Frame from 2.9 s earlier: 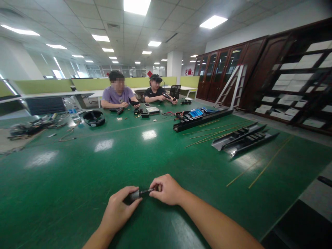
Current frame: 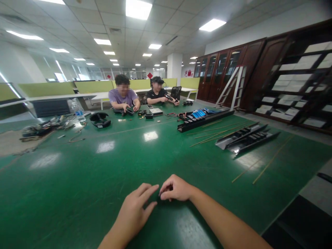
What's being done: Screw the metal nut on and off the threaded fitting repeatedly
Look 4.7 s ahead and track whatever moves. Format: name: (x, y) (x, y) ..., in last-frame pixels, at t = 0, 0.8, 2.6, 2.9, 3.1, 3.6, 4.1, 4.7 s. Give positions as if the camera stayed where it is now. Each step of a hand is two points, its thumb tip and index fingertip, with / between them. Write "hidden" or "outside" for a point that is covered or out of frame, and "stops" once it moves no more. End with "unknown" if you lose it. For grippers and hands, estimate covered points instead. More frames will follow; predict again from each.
black and silver threaded fitting: hidden hidden hidden (144, 186) (149, 191) (149, 191) (150, 193) (152, 194)
small metal nut: hidden hidden hidden (147, 178) (161, 181) (164, 187) stops
right hand: (161, 199)/(160, 197) (163, 200)/(160, 197) (162, 202)/(160, 196) (163, 192)/(162, 185) (162, 190)/(162, 176) (160, 195)/(156, 185) (158, 196)/(156, 192) (160, 197)/(158, 192)

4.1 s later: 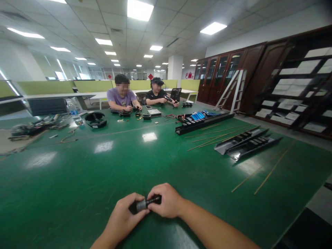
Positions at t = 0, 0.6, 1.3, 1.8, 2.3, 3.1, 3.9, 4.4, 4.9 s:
left hand: (147, 210)/(144, 203) (148, 212)/(145, 204) (147, 210)/(144, 202) (146, 211)/(143, 201) (145, 208)/(143, 199) (144, 205)/(142, 197) stops
right hand: (150, 208)/(147, 203) (152, 210)/(149, 204) (152, 208)/(151, 202) (152, 207)/(152, 202) (153, 205)/(154, 201) (154, 203)/(155, 199) (156, 202)/(156, 197) stops

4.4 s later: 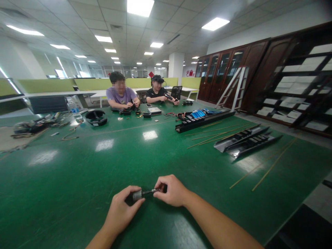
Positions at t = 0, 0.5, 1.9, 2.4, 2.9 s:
right hand: (155, 196)/(156, 192) (155, 195)/(156, 191) (155, 200)/(156, 196) stops

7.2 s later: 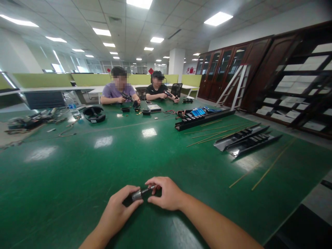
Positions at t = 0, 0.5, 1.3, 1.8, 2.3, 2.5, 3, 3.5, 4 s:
small metal nut: (154, 187) (156, 192) (156, 193) (157, 192) (157, 192) (158, 191) (156, 190) stops
right hand: (149, 203)/(145, 186) (149, 201)/(145, 193) (149, 201)/(146, 195) (150, 200)/(148, 195) (151, 200)/(150, 195) (151, 199)/(150, 194) (152, 196)/(151, 193) stops

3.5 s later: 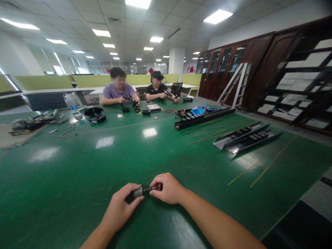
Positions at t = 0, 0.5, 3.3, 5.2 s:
left hand: (141, 197)/(141, 188) (140, 197)/(140, 188) (125, 214)/(127, 194) unknown

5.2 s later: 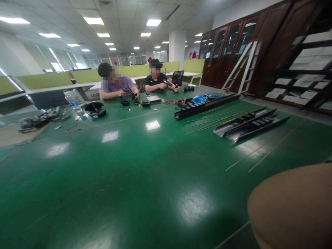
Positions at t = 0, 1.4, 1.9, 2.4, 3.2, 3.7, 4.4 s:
black and silver threaded fitting: hidden hidden (131, 172) (135, 175) (139, 179) stops
small metal nut: hidden hidden (135, 168) (150, 171) (152, 176) stops

